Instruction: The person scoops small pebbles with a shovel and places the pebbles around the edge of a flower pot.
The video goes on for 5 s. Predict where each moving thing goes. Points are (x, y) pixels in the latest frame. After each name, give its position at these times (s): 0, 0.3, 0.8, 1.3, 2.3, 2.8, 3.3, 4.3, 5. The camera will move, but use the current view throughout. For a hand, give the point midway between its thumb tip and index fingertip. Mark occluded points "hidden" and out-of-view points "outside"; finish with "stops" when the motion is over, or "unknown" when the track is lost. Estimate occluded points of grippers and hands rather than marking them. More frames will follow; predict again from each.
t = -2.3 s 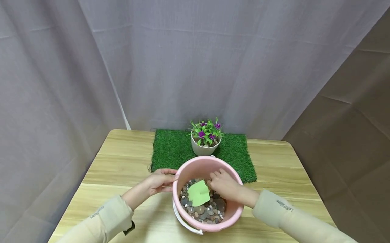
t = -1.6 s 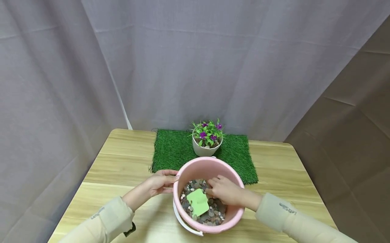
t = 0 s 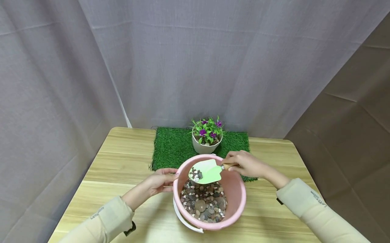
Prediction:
light green garden shovel with wooden handle: (210, 171) (216, 162) (230, 149) (241, 136) (234, 130) (228, 127) (225, 124) (242, 118) (211, 136)
right hand: (230, 166) (236, 159) (250, 148) (260, 138) (249, 133) (244, 130) (241, 126) (260, 123) (235, 138)

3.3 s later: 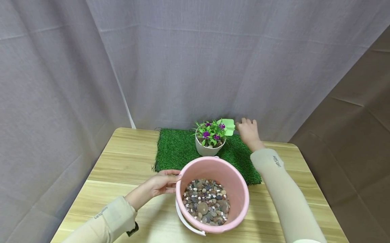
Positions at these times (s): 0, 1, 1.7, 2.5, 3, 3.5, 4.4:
light green garden shovel with wooden handle: (229, 126) (245, 120) (215, 138) (211, 181) (214, 186) (211, 190) (201, 196)
right hand: (245, 129) (263, 126) (238, 141) (227, 175) (227, 179) (226, 182) (220, 188)

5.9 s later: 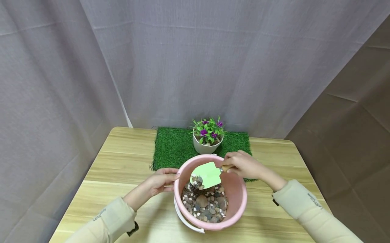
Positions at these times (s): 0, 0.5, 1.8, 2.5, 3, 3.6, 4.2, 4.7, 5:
light green garden shovel with wooden handle: (210, 174) (213, 168) (233, 146) (227, 139) (230, 137) (231, 143) (217, 166) (208, 185) (208, 188)
right hand: (229, 169) (233, 164) (251, 149) (244, 141) (246, 138) (253, 144) (241, 164) (229, 180) (228, 182)

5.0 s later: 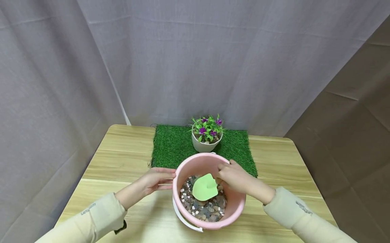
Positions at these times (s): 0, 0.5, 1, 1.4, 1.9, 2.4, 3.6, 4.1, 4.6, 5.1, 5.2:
light green garden shovel with wooden handle: (207, 187) (209, 190) (205, 201) (201, 199) (202, 194) (207, 180) (226, 151) (241, 139) (241, 130) (234, 127) (233, 126)
right hand: (227, 181) (225, 181) (223, 193) (219, 191) (221, 187) (228, 174) (248, 150) (259, 140) (257, 132) (249, 130) (247, 129)

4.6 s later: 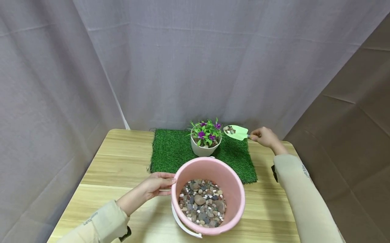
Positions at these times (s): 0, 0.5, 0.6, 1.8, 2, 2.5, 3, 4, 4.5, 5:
light green garden shovel with wooden handle: (239, 133) (233, 130) (232, 130) (230, 124) (237, 123) (229, 133) (209, 168) (212, 198) (208, 203) (205, 207)
right hand: (256, 136) (248, 133) (246, 132) (249, 126) (256, 126) (251, 136) (231, 165) (226, 188) (221, 193) (220, 199)

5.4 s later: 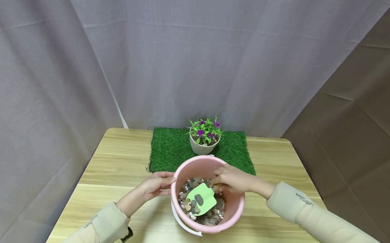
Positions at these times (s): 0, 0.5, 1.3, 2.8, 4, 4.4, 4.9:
light green garden shovel with wooden handle: (204, 198) (207, 181) (217, 164) (238, 135) (221, 125) (218, 122) (228, 118)
right hand: (222, 187) (229, 174) (238, 160) (255, 137) (236, 129) (233, 125) (246, 121)

